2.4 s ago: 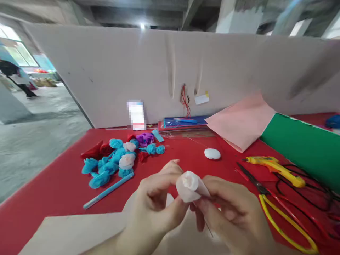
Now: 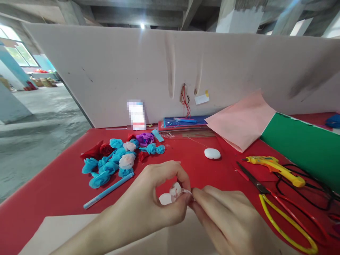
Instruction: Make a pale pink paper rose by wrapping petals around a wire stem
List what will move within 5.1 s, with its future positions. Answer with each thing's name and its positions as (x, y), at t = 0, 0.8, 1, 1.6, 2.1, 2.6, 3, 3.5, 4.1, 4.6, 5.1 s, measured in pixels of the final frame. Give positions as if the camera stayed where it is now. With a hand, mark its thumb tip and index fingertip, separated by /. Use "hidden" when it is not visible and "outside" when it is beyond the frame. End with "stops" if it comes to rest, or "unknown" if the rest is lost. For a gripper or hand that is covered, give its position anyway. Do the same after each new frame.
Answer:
pale pink paper rose on wire stem: (177, 192) (180, 191) (179, 188) (192, 169) (205, 201) (207, 210) (212, 213) (212, 208) (205, 210) (201, 207) (213, 208)
left hand: (182, 192)/(186, 196) (180, 193)/(186, 196) (178, 190)/(182, 194) (177, 164)/(187, 159) (190, 190)/(197, 214) (187, 200)/(199, 221) (193, 200)/(201, 228) (205, 200)/(201, 227) (188, 198)/(196, 224) (186, 193)/(192, 210) (194, 209)/(204, 223)
right hand: (197, 199)/(190, 209) (205, 198)/(192, 203) (205, 200)/(186, 190) (195, 172)/(194, 193) (197, 195)/(211, 221) (198, 202)/(213, 225) (198, 205)/(212, 229) (199, 199)/(209, 227) (195, 201)/(204, 219) (193, 196)/(200, 211) (201, 202)/(214, 227)

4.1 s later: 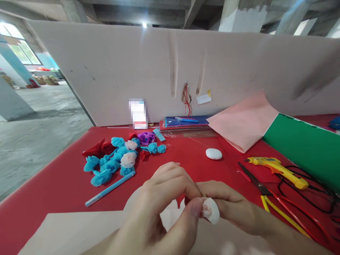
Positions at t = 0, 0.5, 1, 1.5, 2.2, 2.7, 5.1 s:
pale pink paper rose on wire stem: (209, 210) (205, 207) (218, 209) (216, 227) (219, 244) (217, 245) (209, 210)
left hand: (192, 198)/(201, 224) (189, 193)/(196, 210) (197, 209)/(208, 224) (202, 221)/(205, 233) (208, 220)/(200, 248) (212, 224)/(203, 246) unknown
right hand: (199, 202)/(208, 220) (196, 196)/(203, 212) (206, 203)/(219, 228) (209, 224)/(209, 233) (215, 228)/(209, 244) (213, 233)/(202, 243) (203, 211)/(210, 231)

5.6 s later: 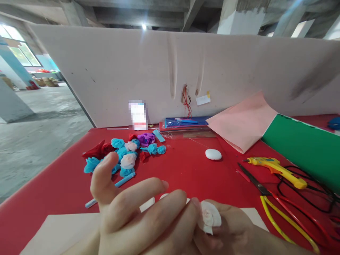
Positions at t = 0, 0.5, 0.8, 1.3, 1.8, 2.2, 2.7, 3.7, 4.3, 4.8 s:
pale pink paper rose on wire stem: (209, 216) (207, 212) (208, 192) (203, 186) (201, 188) (203, 194) (196, 180) (196, 193) (200, 198) (204, 165)
right hand: (208, 223)/(216, 248) (207, 213)/(215, 238) (211, 196)/(222, 226) (210, 188)/(216, 226) (206, 188)/(211, 238) (207, 213)/(205, 242) (192, 196)/(189, 201) (196, 198)/(191, 204) (204, 193)/(196, 198) (210, 176)/(200, 181)

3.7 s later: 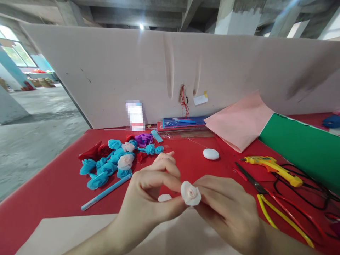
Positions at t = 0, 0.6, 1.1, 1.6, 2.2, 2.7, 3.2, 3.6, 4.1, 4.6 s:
pale pink paper rose on wire stem: (191, 193) (194, 199) (199, 165) (195, 179) (196, 179) (196, 181) (209, 184) (203, 224) (207, 201) (198, 199)
pale pink paper petal: hidden hidden (188, 205) (188, 205) (192, 204) (187, 199) (181, 175) hidden (202, 189) (196, 187)
left hand: (194, 194)/(190, 208) (197, 194)/(196, 213) (186, 170)/(192, 160) (181, 210)/(188, 215) (187, 206)/(187, 219) (179, 192)/(179, 199) (174, 168)/(176, 168) (190, 197)/(207, 205) (195, 200)/(218, 206) (199, 200)/(222, 204)
right hand: (190, 199)/(186, 204) (198, 194)/(190, 199) (205, 176)/(195, 181) (196, 186)/(196, 199) (197, 188)/(197, 200) (196, 189)/(195, 201) (206, 193)/(200, 201) (205, 203)/(191, 207) (199, 192)/(193, 206) (198, 194)/(184, 194)

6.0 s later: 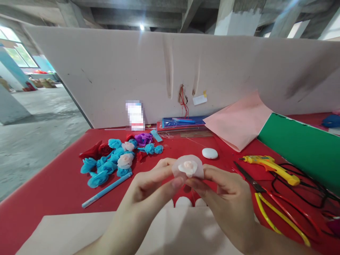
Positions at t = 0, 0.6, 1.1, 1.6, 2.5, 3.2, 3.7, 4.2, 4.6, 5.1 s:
pale pink paper rose on wire stem: (189, 168) (185, 176) (184, 178) (181, 184) (171, 187) (164, 207) (164, 207) (165, 209) (165, 215) (167, 218)
pale pink paper petal: (188, 161) (186, 187) (186, 189) (188, 192) (184, 191) (181, 207) (181, 208) (178, 211) (176, 215) (176, 222)
left hand: (184, 178)/(195, 169) (187, 186)/(187, 208) (187, 188)/(186, 188) (190, 190)/(185, 204) (180, 190)/(181, 197) (174, 210)/(180, 209) (165, 219)/(178, 209) (166, 215)/(174, 219) (164, 214)/(177, 218) (158, 222)/(177, 228)
right hand: (186, 178)/(186, 192) (181, 197)/(184, 218) (179, 200)/(183, 223) (176, 205)/(182, 228) (181, 207)/(183, 213) (187, 211)/(188, 230) (190, 210)/(199, 237) (189, 212)/(191, 236) (192, 222)/(191, 247) (201, 217)/(200, 248)

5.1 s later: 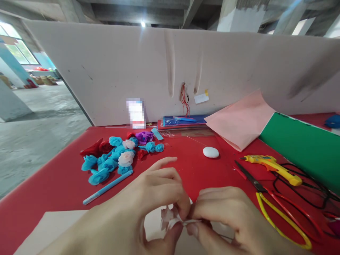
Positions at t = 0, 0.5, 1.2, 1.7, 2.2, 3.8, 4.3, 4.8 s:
pale pink paper rose on wire stem: (169, 217) (169, 206) (171, 196) (188, 174) (198, 193) (184, 188) (182, 190) (177, 200)
pale pink paper petal: (178, 222) (179, 207) (179, 197) hidden hidden hidden hidden hidden
left hand: (160, 220)/(179, 227) (168, 209)/(177, 212) (171, 205)/(179, 201) (163, 164)/(170, 179) (194, 191)/(198, 210) (179, 190)/(184, 199) (164, 201)/(180, 209) (170, 204)/(174, 199)
right hand: (204, 217)/(203, 248) (193, 206)/(184, 216) (202, 210)/(181, 199) (189, 180)/(178, 207) (198, 187)/(187, 192) (197, 197)/(192, 205) (191, 199)/(185, 203) (198, 204)/(187, 206)

